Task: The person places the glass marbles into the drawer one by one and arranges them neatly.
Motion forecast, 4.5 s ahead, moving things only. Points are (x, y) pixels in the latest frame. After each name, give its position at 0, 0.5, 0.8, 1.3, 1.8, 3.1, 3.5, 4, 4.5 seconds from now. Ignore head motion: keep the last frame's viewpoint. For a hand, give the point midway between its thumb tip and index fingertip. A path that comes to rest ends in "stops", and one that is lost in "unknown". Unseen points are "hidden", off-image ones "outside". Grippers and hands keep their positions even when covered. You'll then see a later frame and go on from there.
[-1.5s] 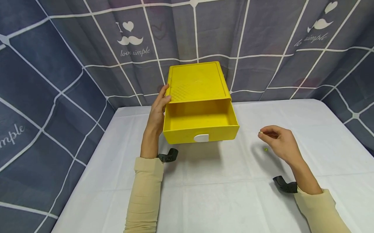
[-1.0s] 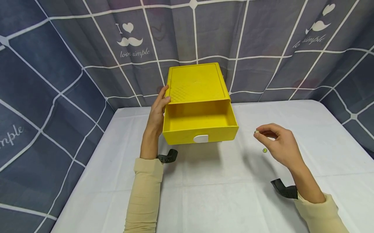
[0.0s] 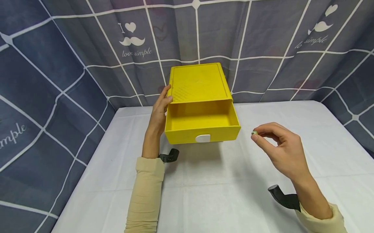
green-tinted glass marble: (254, 133) (252, 126) (246, 122) (232, 117) (226, 114) hidden hidden hidden hidden
right hand: (254, 136) (251, 130) (245, 125) (231, 119) (225, 116) (238, 116) (248, 118) (262, 118) (270, 121)

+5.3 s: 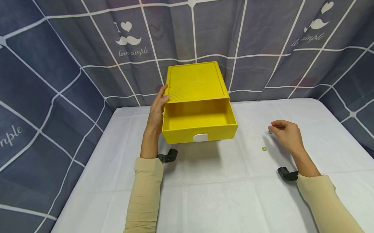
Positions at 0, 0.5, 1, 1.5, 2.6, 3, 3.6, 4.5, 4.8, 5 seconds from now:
right hand: (271, 125) (269, 128) (271, 132) (271, 133) (271, 134) (271, 134) (271, 132) (270, 132) (268, 129) (266, 127)

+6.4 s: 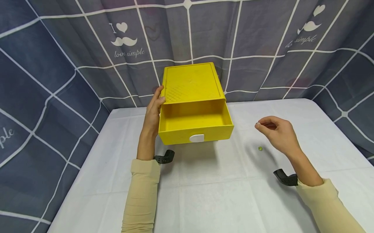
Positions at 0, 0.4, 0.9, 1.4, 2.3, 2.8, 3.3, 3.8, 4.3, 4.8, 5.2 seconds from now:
clear dark-swirled glass marble: (257, 124) (254, 123) (252, 124) (250, 125) (237, 118) (226, 115) (223, 115) hidden hidden hidden hidden
right hand: (258, 125) (254, 124) (252, 126) (249, 126) (237, 120) (226, 117) (223, 117) (224, 118) (227, 117) (234, 118) (238, 122)

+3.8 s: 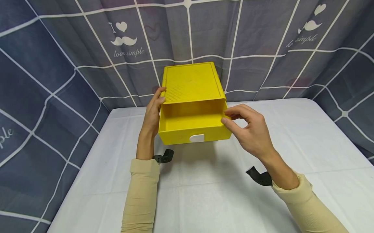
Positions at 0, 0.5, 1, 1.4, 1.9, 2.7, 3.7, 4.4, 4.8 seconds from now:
right hand: (224, 118) (227, 118) (234, 119) (237, 122) (241, 126) (251, 131) (258, 137) (260, 141) (261, 143)

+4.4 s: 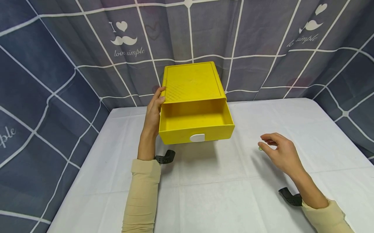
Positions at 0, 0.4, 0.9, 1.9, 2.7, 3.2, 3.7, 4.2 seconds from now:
right hand: (260, 141) (262, 143) (262, 145) (261, 151) (261, 150) (261, 150) (261, 150) (264, 144)

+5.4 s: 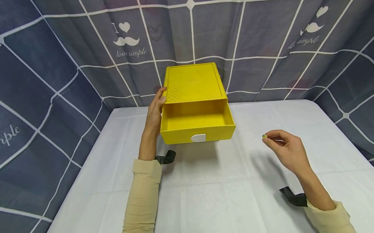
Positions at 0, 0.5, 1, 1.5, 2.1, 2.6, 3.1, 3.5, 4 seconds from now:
yellow-green glass marble: (264, 136) (262, 133) (255, 128) (237, 118) (223, 115) hidden hidden hidden hidden
right hand: (265, 138) (262, 135) (256, 131) (238, 122) (223, 118) (223, 119) (224, 120) (224, 123) (227, 118)

